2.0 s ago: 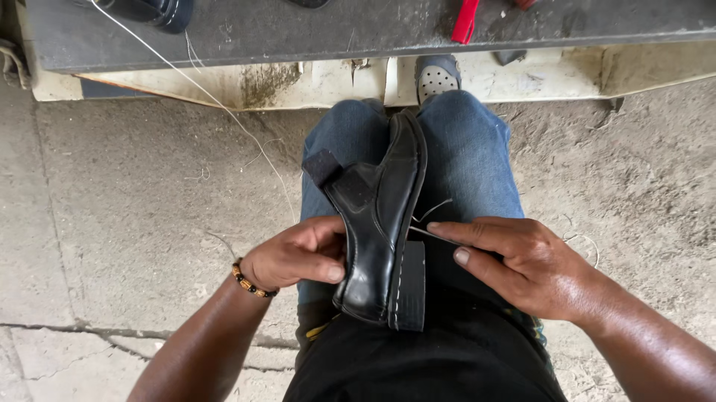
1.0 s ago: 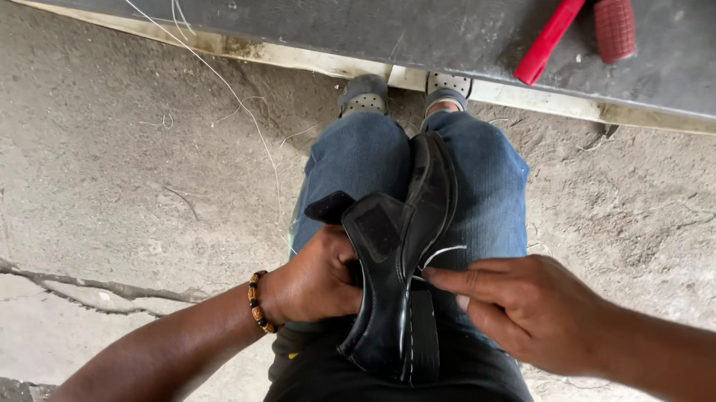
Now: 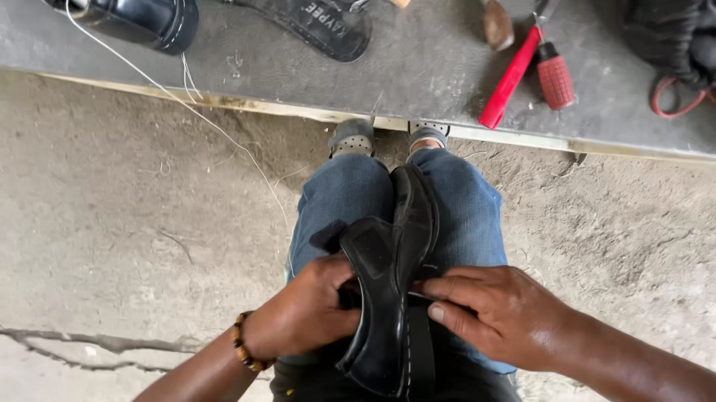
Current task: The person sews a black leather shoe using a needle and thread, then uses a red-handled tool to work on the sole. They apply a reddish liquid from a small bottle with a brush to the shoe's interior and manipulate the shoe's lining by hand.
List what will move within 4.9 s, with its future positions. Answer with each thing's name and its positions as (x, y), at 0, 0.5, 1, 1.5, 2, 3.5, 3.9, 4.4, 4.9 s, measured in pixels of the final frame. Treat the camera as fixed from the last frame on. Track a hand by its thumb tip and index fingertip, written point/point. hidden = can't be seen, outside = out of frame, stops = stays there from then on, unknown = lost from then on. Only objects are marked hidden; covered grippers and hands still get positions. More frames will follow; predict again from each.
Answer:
black leather shoe with strap: (392, 279) (405, 316) (406, 305) (399, 307) (399, 307) (403, 310) (411, 323) (395, 304) (394, 306)
wooden-handled stitching awl: (431, 297) (444, 313) (481, 319) (490, 333) (499, 356) (562, 339) (455, 305) (486, 331) (510, 311)
white sewing thread: (246, 151) (222, 255) (270, 206) (263, 173) (250, 177) (273, 183) (264, 203) (275, 194) (246, 212)
left hand: (380, 309)/(389, 286) (349, 333)/(364, 326) (400, 317)/(415, 310) (269, 278)/(289, 261) (256, 269)/(256, 242) (351, 318)/(344, 319) (349, 339)/(331, 350) (357, 320)/(361, 333) (280, 284)/(283, 304)
right hand: (433, 310)/(415, 284) (449, 327)/(432, 307) (449, 344)/(483, 328) (508, 349)/(479, 360) (494, 367)/(485, 348) (568, 335)/(553, 332) (437, 309)/(442, 301) (476, 322)/(471, 330) (497, 309)/(471, 289)

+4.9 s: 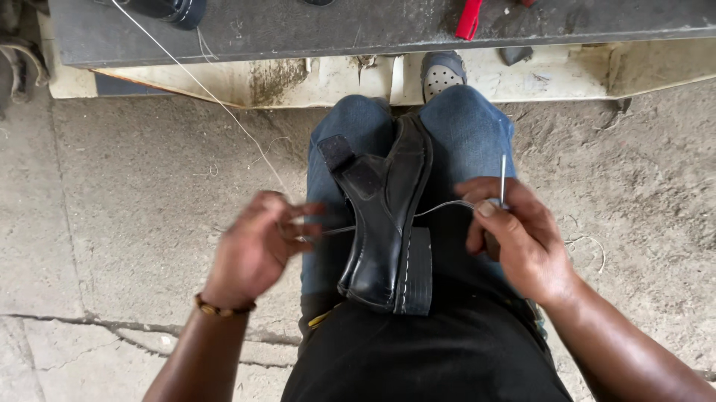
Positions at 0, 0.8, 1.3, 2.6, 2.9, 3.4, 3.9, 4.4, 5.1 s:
black leather shoe with strap: (387, 217) (372, 213) (374, 209) (381, 192) (378, 184) (378, 182) (378, 187) (380, 189) (409, 219)
wooden-handled stitching awl: (500, 207) (443, 250) (443, 247) (409, 239) hidden hidden hidden hidden (459, 266)
white sewing thread: (241, 125) (253, 103) (259, 105) (255, 98) (259, 93) (260, 91) (259, 93) (255, 91) (239, 120)
left hand: (283, 203)/(285, 217) (364, 267)/(358, 253) (345, 263)/(364, 255) (374, 267)/(387, 254) (375, 259)/(404, 246) (377, 259)/(416, 233) (379, 266)/(416, 237) (377, 264)/(407, 237) (352, 241)/(364, 225)
right hand: (485, 205)/(461, 195) (443, 264)/(421, 235) (448, 260)/(422, 231) (428, 241)/(400, 239) (424, 236)/(390, 233) (429, 240)/(390, 236) (429, 239)/(390, 239) (418, 237)/(403, 245) (460, 272)/(445, 259)

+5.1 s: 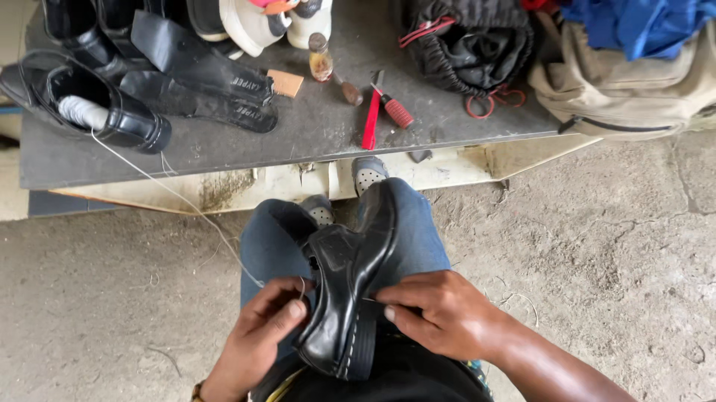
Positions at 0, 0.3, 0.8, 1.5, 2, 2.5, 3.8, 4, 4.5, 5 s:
black leather shoe with strap: (347, 279) (403, 248) (413, 249) (412, 249) (409, 248) (407, 247) (397, 249) (403, 248) stops
wooden-handled stitching awl: (386, 305) (401, 299) (423, 291) (449, 282) (447, 287) (444, 288) (501, 293) (454, 298) (461, 299) (482, 310)
white sewing thread: (201, 214) (208, 230) (218, 215) (252, 216) (249, 214) (266, 215) (265, 222) (270, 218) (250, 215) (263, 208)
left hand: (301, 306)/(311, 291) (371, 290)/(374, 284) (393, 278)/(402, 265) (386, 277)/(398, 268) (372, 287)/(380, 281) (335, 293)/(343, 298) (390, 305)/(390, 293) (401, 308)/(399, 290) (313, 255)/(317, 241) (320, 244)/(321, 228)
right hand: (386, 309)/(375, 303) (441, 285)/(426, 279) (446, 284)/(442, 276) (440, 281)/(448, 287) (436, 285)/(439, 286) (434, 291)/(451, 293) (497, 292)/(487, 319) (420, 326)/(436, 317) (466, 309)/(452, 303) (483, 316)/(471, 306)

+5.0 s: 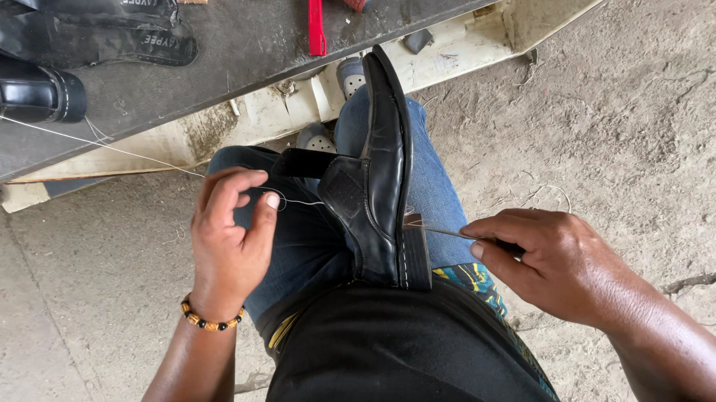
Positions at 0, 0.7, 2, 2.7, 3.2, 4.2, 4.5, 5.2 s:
wooden-handled stitching awl: (475, 238) (454, 221) (464, 236) (456, 213) (462, 227) (457, 209) (456, 208) (437, 204)
white sewing thread: (185, 170) (188, 177) (184, 178) (180, 175) (195, 178) (205, 174) (207, 173) (213, 166)
left hand: (269, 196)/(265, 177) (373, 236)/(371, 213) (385, 222)/(384, 214) (312, 199)/(310, 169) (341, 234)/(356, 229) (295, 235)/(286, 255) (361, 233)/(367, 217) (376, 221)/(378, 215)
right hand: (476, 246)/(463, 233) (453, 229)/(438, 216) (460, 247)/(446, 231) (461, 221)/(451, 209) (461, 239)/(450, 240) (436, 224)/(434, 227) (436, 223)/(435, 228) (425, 220)/(422, 226)

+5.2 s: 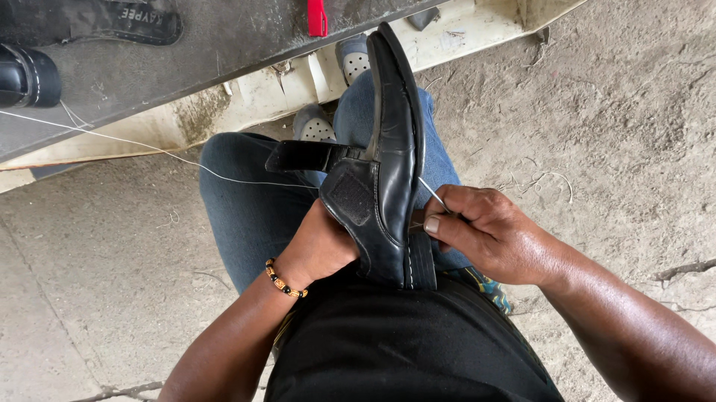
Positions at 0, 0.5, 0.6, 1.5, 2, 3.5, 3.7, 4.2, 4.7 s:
black leather shoe with strap: (383, 168) (354, 201) (313, 219) (292, 212) (305, 203) (305, 200) (298, 207) (301, 212) (318, 240)
wooden-handled stitching awl: (444, 205) (443, 256) (422, 230) outside (458, 121) (356, 197) (357, 196) (516, 176) (453, 172)
red utility knife: (317, 17) (317, 17) (317, 17) outside (351, 137) (341, 204) (346, 204) (456, 185) (428, 193)
white sewing thread: (201, 166) (87, 156) (72, 170) (98, 182) (129, 171) (144, 167) stops
left hand: (378, 220)/(380, 213) (358, 256)/(361, 225) (340, 316)/(343, 301) (307, 228)/(297, 233) (324, 211)/(319, 193) (312, 196)/(321, 186) (291, 198)/(308, 185) (289, 186)/(318, 160) (308, 242)/(301, 209)
right hand: (431, 222)/(427, 227) (408, 315)/(391, 219) (408, 303)/(362, 202) (298, 3)/outside (426, 154)/(395, 99) (381, 209)/(367, 196) (381, 208)/(367, 196) (486, 204)/(464, 172) (435, 202)/(424, 184)

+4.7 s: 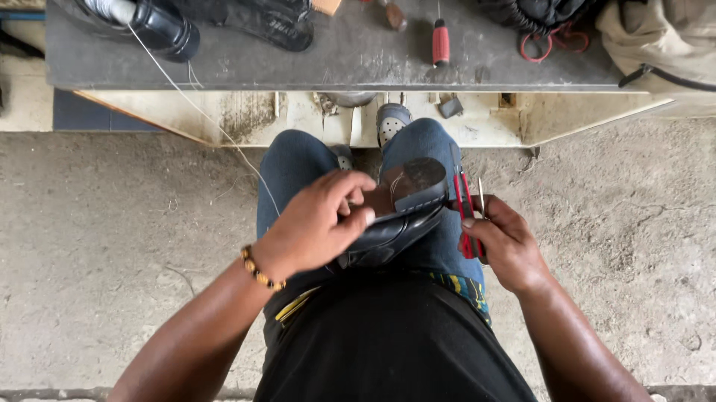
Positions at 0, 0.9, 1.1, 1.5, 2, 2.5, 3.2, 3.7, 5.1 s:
black leather shoe with strap: (375, 218) (368, 217) (369, 219) (368, 219) (369, 219) (368, 215) (366, 209) (366, 206) (463, 133)
wooden-handled stitching awl: (482, 203) (497, 247) (467, 279) (438, 284) (433, 279) (468, 298) (467, 115) (467, 27) hidden
red utility knife: (464, 210) (461, 229) (441, 259) (419, 252) (418, 248) (442, 273) (450, 22) (449, 29) hidden
white sewing thread: (213, 123) (213, 123) (213, 123) (213, 123) (213, 123) (213, 123) (213, 123) (213, 123) (211, 169)
left hand: (370, 215)/(374, 187) (386, 200)/(383, 202) (391, 205)/(382, 210) (388, 207)/(380, 212) (391, 211)/(383, 216) (373, 187)/(366, 192) (379, 192)/(369, 202) (376, 187)/(369, 199) (321, 237)/(322, 229)
right hand: (465, 222)/(455, 209) (472, 259)/(466, 225) (460, 287)/(441, 249) (434, 289)/(416, 249) (431, 280)/(415, 243) (452, 304)/(431, 262) (456, 43)/(467, 46) (479, 31)/(484, 8) (519, 213)/(435, 212)

